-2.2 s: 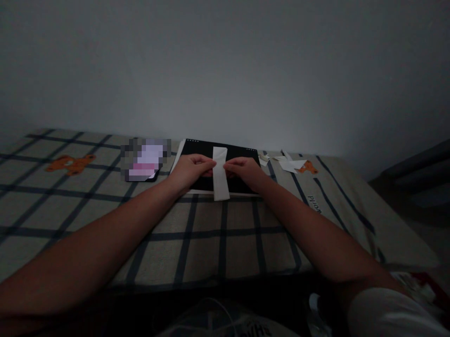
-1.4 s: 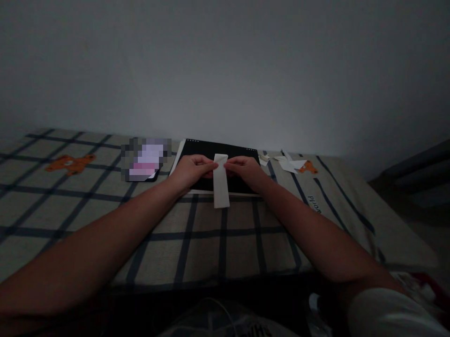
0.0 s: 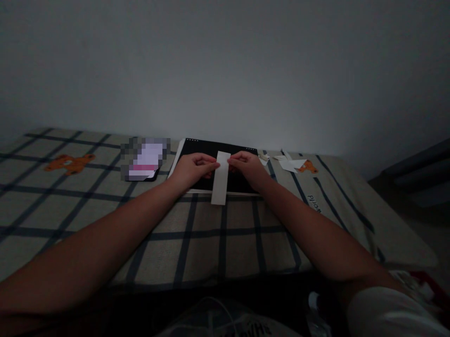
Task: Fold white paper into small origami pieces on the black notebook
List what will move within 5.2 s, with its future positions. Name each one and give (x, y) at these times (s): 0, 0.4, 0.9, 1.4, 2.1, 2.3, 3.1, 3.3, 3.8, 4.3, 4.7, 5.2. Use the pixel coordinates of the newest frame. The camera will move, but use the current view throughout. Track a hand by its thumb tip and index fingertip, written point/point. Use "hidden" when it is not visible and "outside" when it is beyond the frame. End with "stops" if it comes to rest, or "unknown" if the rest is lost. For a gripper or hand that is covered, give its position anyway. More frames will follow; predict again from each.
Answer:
folded white paper: (221, 177) (220, 174) (221, 177) (218, 172) (215, 163) (218, 159) (221, 152) (223, 145) (221, 149) (220, 161) (222, 165) (225, 169)
left hand: (221, 165)/(216, 163) (223, 168)/(219, 159) (225, 172)/(221, 159) (222, 167)/(215, 149) (217, 163)/(211, 150) (215, 157)/(211, 153) (212, 152)/(211, 156) (213, 152)/(212, 156) (214, 159)/(208, 144) (217, 162)/(214, 155) (219, 166)/(218, 160) (220, 169)/(217, 171)
right hand: (227, 161)/(230, 161) (226, 158)/(226, 156) (224, 160)/(221, 160) (226, 158)/(228, 159) (226, 161)/(224, 163) (228, 159)/(227, 161) (233, 150)/(231, 154) (233, 151)/(230, 155) (230, 157)/(232, 146) (229, 158)/(230, 161) stops

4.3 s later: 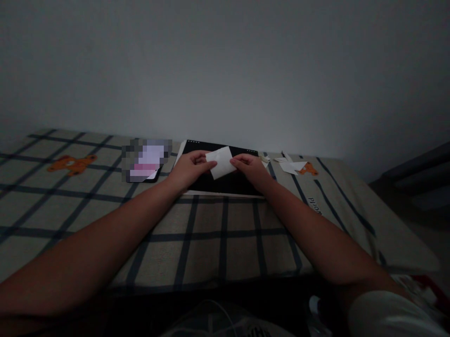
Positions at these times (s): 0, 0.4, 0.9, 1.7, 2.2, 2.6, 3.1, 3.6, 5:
folded white paper: (221, 163) (223, 167) (226, 171) (223, 165) (223, 164) (223, 167) (224, 167) (224, 168) (218, 155)
left hand: (218, 164)/(216, 157) (220, 168)/(219, 162) (221, 171)/(218, 172) (217, 164)/(215, 165) (217, 163)/(216, 167) (218, 163)/(214, 166) (218, 162)/(214, 167) (218, 165)/(215, 166) (211, 156)/(206, 160)

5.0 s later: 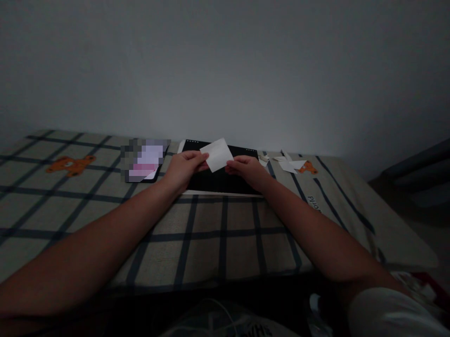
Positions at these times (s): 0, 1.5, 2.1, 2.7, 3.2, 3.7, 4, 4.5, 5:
folded white paper: (217, 154) (217, 152) (220, 157) (217, 172) (220, 171) (220, 174) (220, 174) (221, 177) (221, 183)
left hand: (210, 155)/(205, 160) (213, 159)/(205, 160) (217, 165)/(210, 165) (217, 163)/(213, 165) (213, 158)/(214, 158) (212, 162)/(212, 162) (213, 160)/(213, 161) (215, 165)/(213, 166) (218, 171)/(217, 171)
right hand: (227, 162)/(227, 165) (232, 153)/(231, 159) (232, 156)/(233, 159) (225, 164)/(225, 168) (228, 164)/(229, 166) (227, 166)/(228, 168) (227, 166)/(228, 168) (226, 168)/(228, 170) (223, 171)/(224, 173)

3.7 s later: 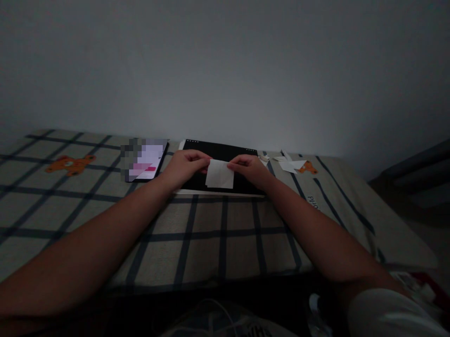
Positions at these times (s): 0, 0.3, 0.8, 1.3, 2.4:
left hand: (212, 161)/(212, 162) (213, 160)/(213, 161) (215, 165)/(214, 166) (218, 171)/(217, 171) (217, 169)/(217, 171)

